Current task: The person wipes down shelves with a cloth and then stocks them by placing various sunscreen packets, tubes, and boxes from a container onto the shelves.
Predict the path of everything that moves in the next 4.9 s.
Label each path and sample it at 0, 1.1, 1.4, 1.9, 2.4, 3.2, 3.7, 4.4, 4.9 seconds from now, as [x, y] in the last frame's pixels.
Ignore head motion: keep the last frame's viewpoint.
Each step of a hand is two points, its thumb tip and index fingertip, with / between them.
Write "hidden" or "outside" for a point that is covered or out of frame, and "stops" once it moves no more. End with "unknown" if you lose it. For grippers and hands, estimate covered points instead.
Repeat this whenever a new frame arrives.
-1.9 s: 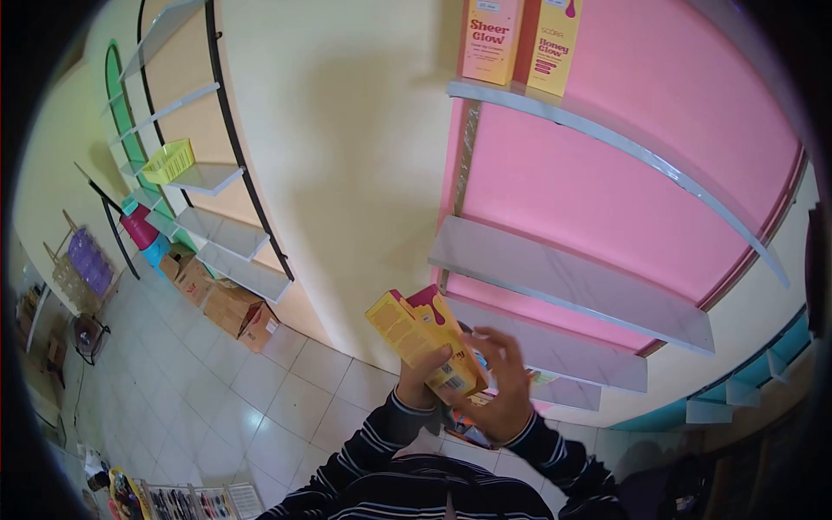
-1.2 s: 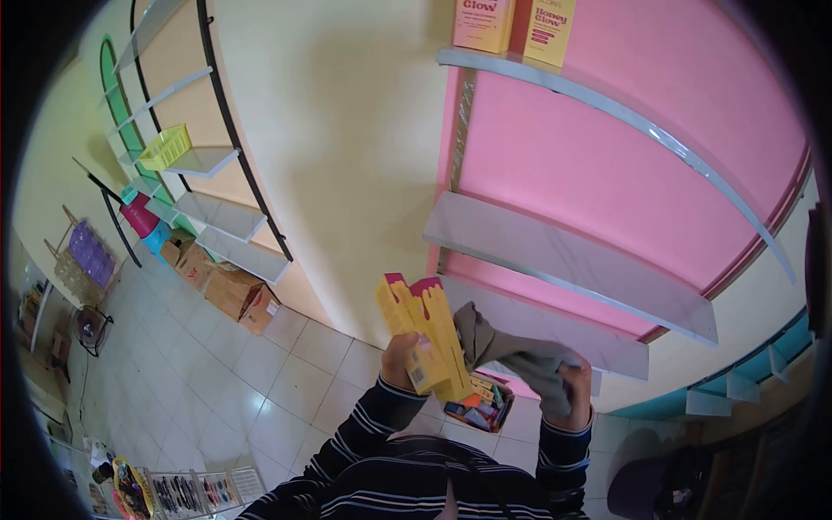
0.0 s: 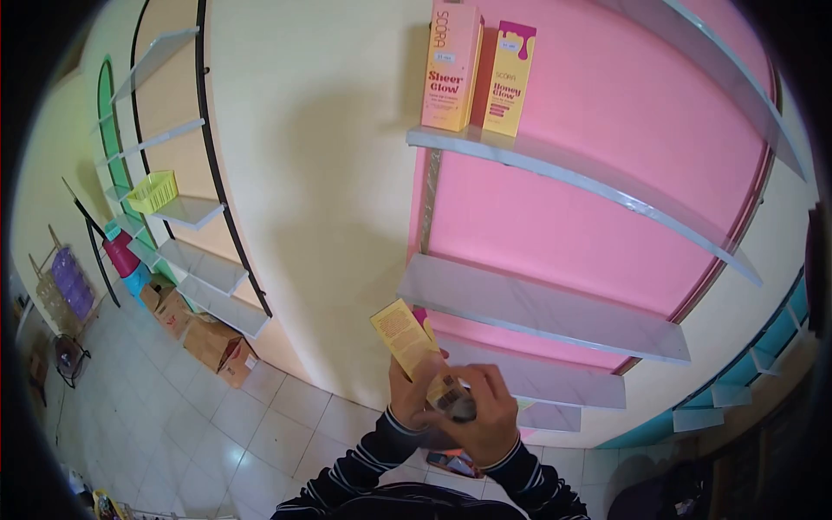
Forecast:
yellow Honey Glow box: [411, 347] [515, 73] [511, 80] stops
yellow Honey Glow box: [424, 325] [312, 371] [306, 367] [357, 342] [587, 89] hidden hidden hidden hidden
grey cloth: [459, 406] [552, 208] [545, 211] [479, 377] [625, 217] [589, 328] [447, 514] [414, 477] [403, 463]
left hand: [438, 363]/[432, 338] [334, 365]/[325, 340] [326, 363]/[319, 340] [369, 349]/[375, 311] [451, 359]/[448, 306] [432, 409]/[438, 376] [432, 496]/[436, 495] [412, 499]/[404, 496] [401, 497]/[391, 493]
right hand: [427, 414]/[454, 381] [514, 110]/[531, 103] [505, 118]/[528, 113] [453, 378]/[458, 329] [584, 124]/[588, 117] [598, 317]/[607, 282] [434, 491]/[434, 492] [400, 462]/[406, 460] [392, 453]/[403, 450]

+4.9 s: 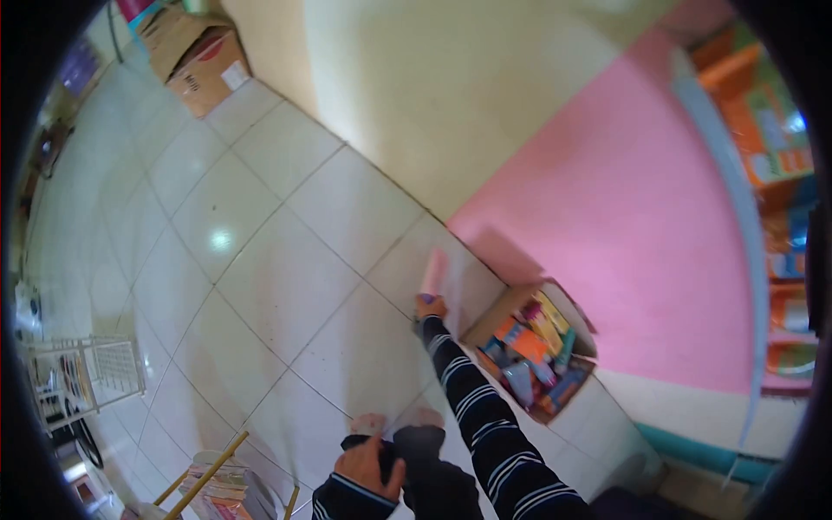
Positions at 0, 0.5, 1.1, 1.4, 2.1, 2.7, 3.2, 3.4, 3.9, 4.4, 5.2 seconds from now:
blue tube with pink cap: hidden hidden hidden hidden hidden hidden hidden hidden hidden [535, 387] [485, 420]
left hand: [403, 464]/[380, 435] outside unknown

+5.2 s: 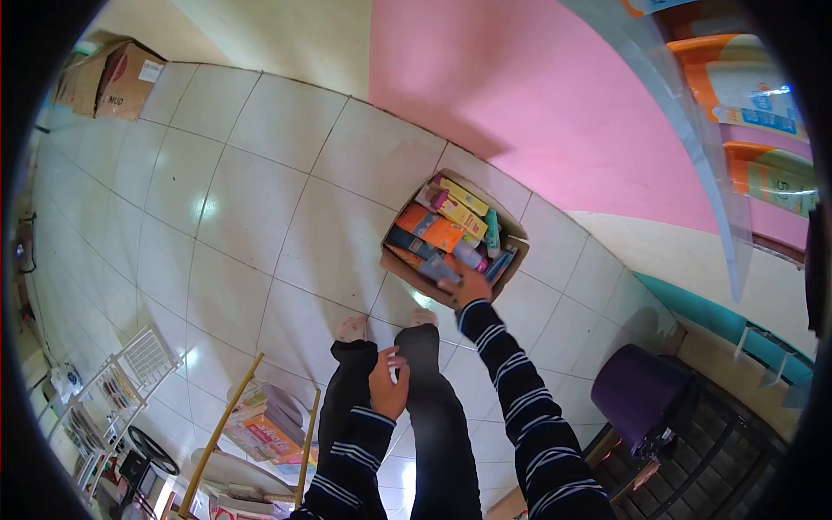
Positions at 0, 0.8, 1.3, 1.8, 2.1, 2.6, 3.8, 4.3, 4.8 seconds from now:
blue tube with pink cap: [439, 269] [453, 286] hidden hidden hidden hidden hidden hidden hidden
blue tube with pink cap: [469, 256] [487, 294] hidden hidden hidden hidden hidden hidden hidden
left hand: [405, 363]/[399, 348] [432, 278]/[429, 273] unknown
right hand: [444, 283]/[458, 268] [489, 329]/[507, 316] unknown

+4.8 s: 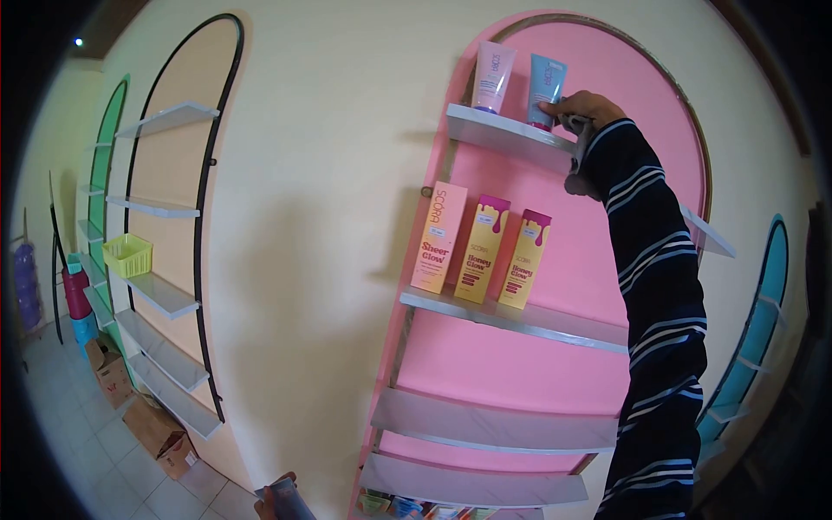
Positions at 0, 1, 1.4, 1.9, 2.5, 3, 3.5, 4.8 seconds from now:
grey cloth: [578, 156] [660, 189] [642, 191] [613, 479] outside hidden hidden outside
blue tube with pink cap: [545, 92] [590, 109] [590, 109] hidden hidden hidden hidden hidden
blue tube with pink cap: [289, 502] [641, 106] [613, 123] hidden hidden hidden hidden hidden
left hand: [265, 496]/[285, 480] [605, 32]/[589, 36] [507, 72]/[496, 62] [323, 473]/[310, 459] outside outside outside outside
right hand: [538, 105]/[552, 118] [634, 129]/[639, 142] [609, 143]/[616, 153] [599, 470]/[584, 461] outside outside outside outside

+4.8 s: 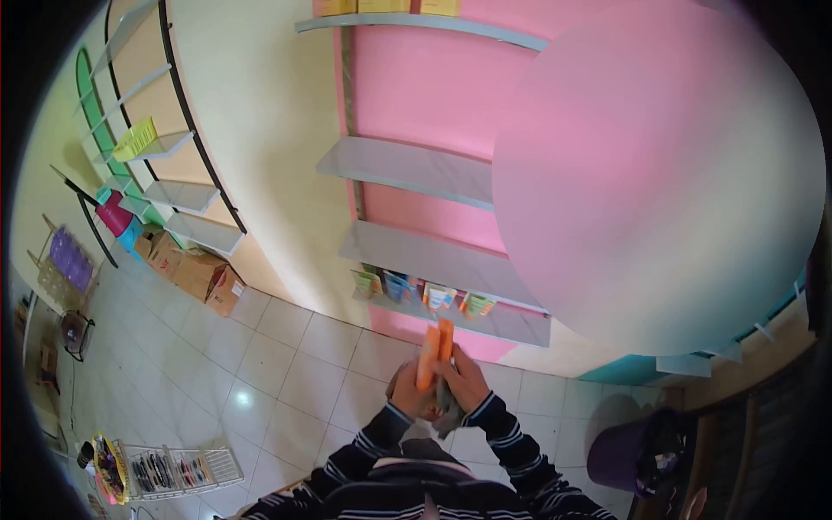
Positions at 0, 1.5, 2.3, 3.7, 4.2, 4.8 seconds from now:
grey cloth: [445, 407] [495, 442] [397, 259] [443, 430] [446, 417] [449, 403]
orange tube with yellow cap: [428, 357] [469, 381] [366, 218] [362, 233] stops
orange tube with yellow cap: [445, 344] [485, 382] [395, 213] hidden hidden hidden
left hand: [440, 376]/[434, 357] [481, 402]/[471, 380] [370, 223]/[360, 215] [374, 399]/[356, 387] [402, 419]/[396, 409] [401, 417]/[390, 404]
right hand: [434, 365]/[441, 340] [481, 405]/[470, 390] [385, 225]/[396, 217] [436, 401]/[437, 405] [448, 390]/[454, 391] [446, 397]/[451, 392]

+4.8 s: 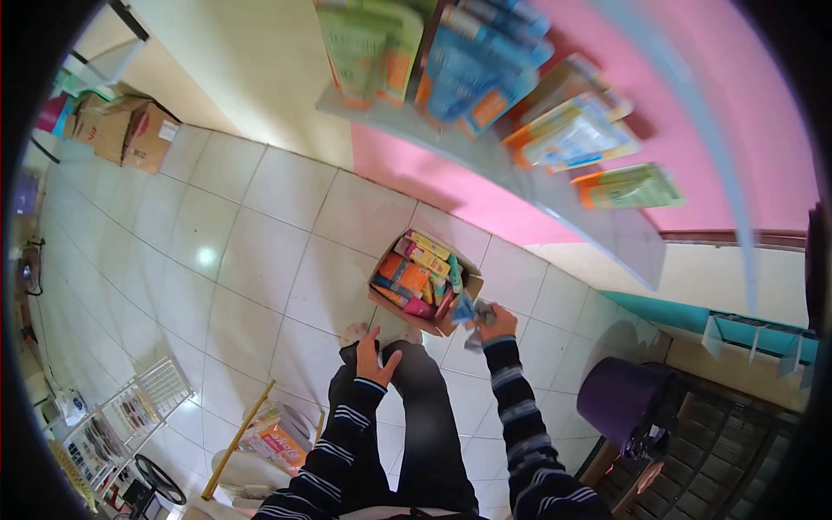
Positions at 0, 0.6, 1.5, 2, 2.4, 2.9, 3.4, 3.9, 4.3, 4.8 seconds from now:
grey cloth: [478, 329] [483, 420] [632, 261] [621, 266] [514, 358] [407, 311] [504, 509] [662, 517] outside [647, 476]
blue sunscreen packet: [464, 309] [523, 340] [664, 232] [657, 238] stops
yellow and white sunscreen packet: hidden hidden hidden hidden hidden [420, 282] [513, 428] [633, 495] [642, 508] [591, 462]
left hand: [397, 352]/[380, 327] [460, 355]/[462, 342] [532, 387]/[538, 352] [508, 391]/[513, 354] [437, 393]/[430, 367] [398, 344]/[391, 332] [486, 464]/[489, 396] outside/[612, 502] outside/[616, 509] [564, 474]/[573, 430]
right hand: [474, 319]/[483, 310] [487, 394]/[511, 354] [625, 231]/[662, 240] [615, 235]/[655, 238] [517, 331]/[534, 323] [418, 281]/[419, 281] [501, 433]/[479, 455] outside/[693, 476] outside/[713, 493] [638, 466]/[656, 451]

